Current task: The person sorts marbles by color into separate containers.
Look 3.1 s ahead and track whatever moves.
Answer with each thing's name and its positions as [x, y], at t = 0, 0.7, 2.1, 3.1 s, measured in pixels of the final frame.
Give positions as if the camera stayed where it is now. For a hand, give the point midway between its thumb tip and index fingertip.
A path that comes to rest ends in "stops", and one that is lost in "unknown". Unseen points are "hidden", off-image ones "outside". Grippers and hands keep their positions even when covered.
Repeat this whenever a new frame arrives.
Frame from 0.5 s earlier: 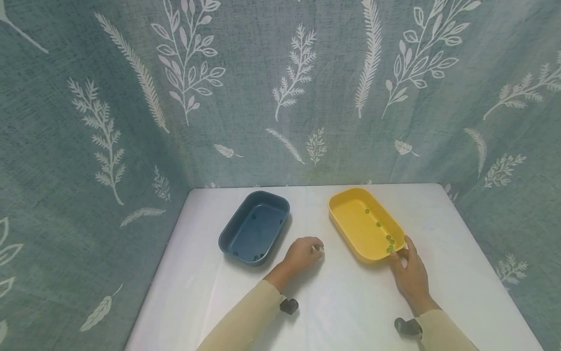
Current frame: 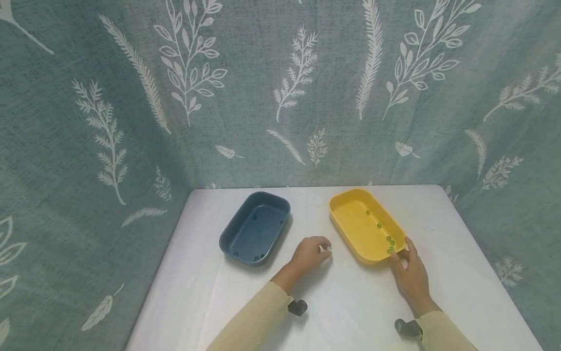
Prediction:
green marble: [329, 248] [339, 246] [360, 251] hidden
left hand: [322, 248] [334, 248] [357, 252] [354, 253]

